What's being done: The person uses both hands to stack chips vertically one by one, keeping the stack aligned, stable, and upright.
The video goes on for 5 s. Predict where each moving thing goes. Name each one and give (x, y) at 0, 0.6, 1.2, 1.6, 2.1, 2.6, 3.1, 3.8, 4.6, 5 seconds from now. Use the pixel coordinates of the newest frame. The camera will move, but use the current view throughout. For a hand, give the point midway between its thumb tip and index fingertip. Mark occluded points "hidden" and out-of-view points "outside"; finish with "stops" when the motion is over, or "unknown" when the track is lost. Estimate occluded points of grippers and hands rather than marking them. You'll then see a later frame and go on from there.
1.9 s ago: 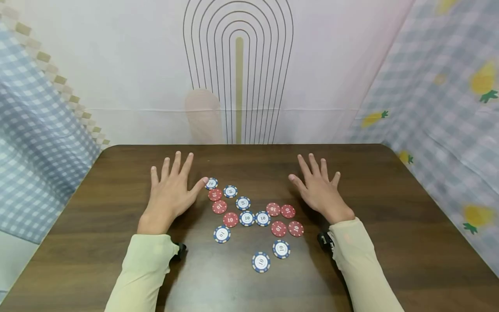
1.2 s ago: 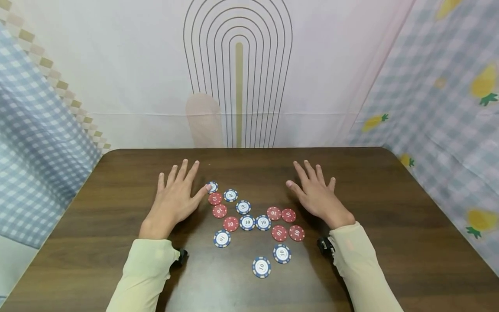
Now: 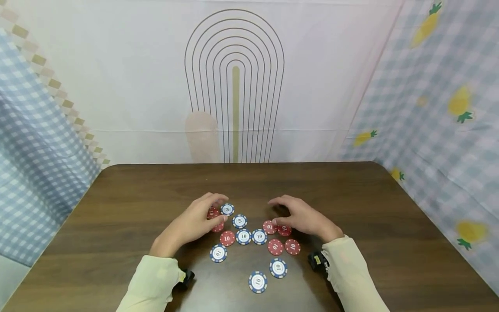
blue and white poker chip: (260, 237) (260, 237) (260, 237) (260, 236) (260, 234) (257, 229) (251, 232) (246, 234) stops
left hand: (230, 209) (239, 238) (245, 236) stops
right hand: (272, 212) (264, 230) (260, 234) (259, 236) (260, 236) (258, 230) (252, 232) stops

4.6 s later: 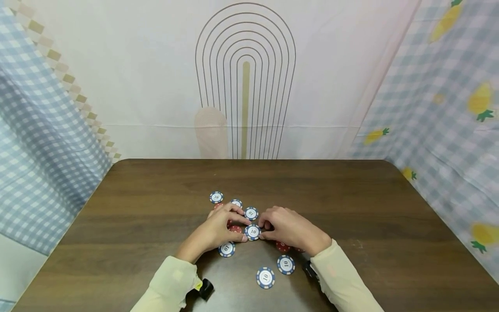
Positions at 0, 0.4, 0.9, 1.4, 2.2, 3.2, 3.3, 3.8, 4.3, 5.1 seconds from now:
red poker chip: (279, 225) (279, 225) (279, 225) (279, 225) (279, 225) (279, 226) (279, 224) (268, 224) (258, 227) (252, 231)
right hand: (262, 234) (261, 232) (261, 231) (275, 214) (284, 226) (282, 226) (281, 225) (270, 225) (260, 228) (254, 231)

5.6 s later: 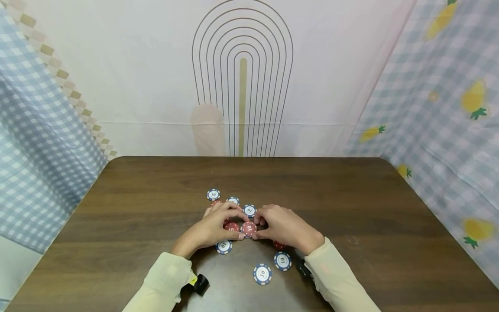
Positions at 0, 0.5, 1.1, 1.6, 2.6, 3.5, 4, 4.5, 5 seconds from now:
red poker chip: (291, 225) (291, 225) (291, 225) (291, 225) (291, 225) (289, 222) (287, 220) (280, 216) (266, 219)
right hand: (256, 231) (256, 232) (257, 228) (272, 214) (294, 223) (289, 222) (289, 221) (281, 218) (267, 220)

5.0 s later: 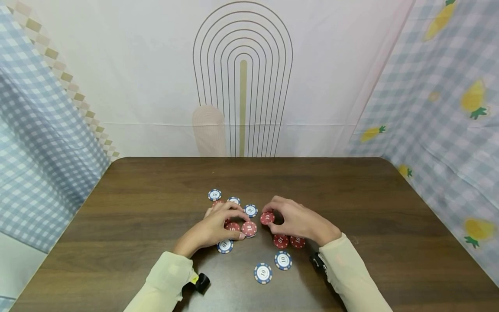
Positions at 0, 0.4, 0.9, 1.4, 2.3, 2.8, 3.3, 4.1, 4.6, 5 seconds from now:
red poker chip: (267, 218) (258, 223) (253, 227) (252, 229) stops
right hand: (268, 220) (258, 224) (253, 229) (259, 232) (257, 231) (269, 224) (278, 232) (282, 239) stops

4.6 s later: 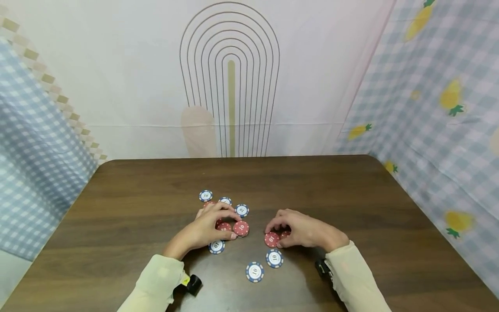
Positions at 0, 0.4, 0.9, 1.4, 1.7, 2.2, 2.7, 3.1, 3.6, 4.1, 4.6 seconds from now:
red poker chip: (272, 239) (269, 238) (263, 232) (253, 227) (250, 226) (244, 227) stops
right hand: (274, 239) (272, 238) (266, 234) (256, 228) (253, 227) (247, 227) (249, 229) (249, 229) (249, 231) (256, 225) (274, 232)

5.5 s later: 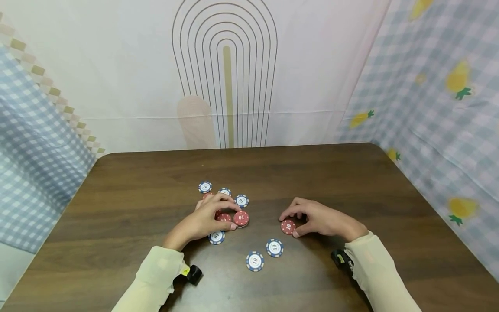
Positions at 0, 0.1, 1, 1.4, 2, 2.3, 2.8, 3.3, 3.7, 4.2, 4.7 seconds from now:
red poker chip: (288, 226) (288, 226) (283, 228) (279, 219) (261, 217) (254, 216) (248, 214) (243, 217) stops
right hand: (288, 227) (287, 227) (285, 229) (280, 220) (261, 219) (254, 216) (248, 216) (243, 219) (242, 219) (249, 222) (247, 221)

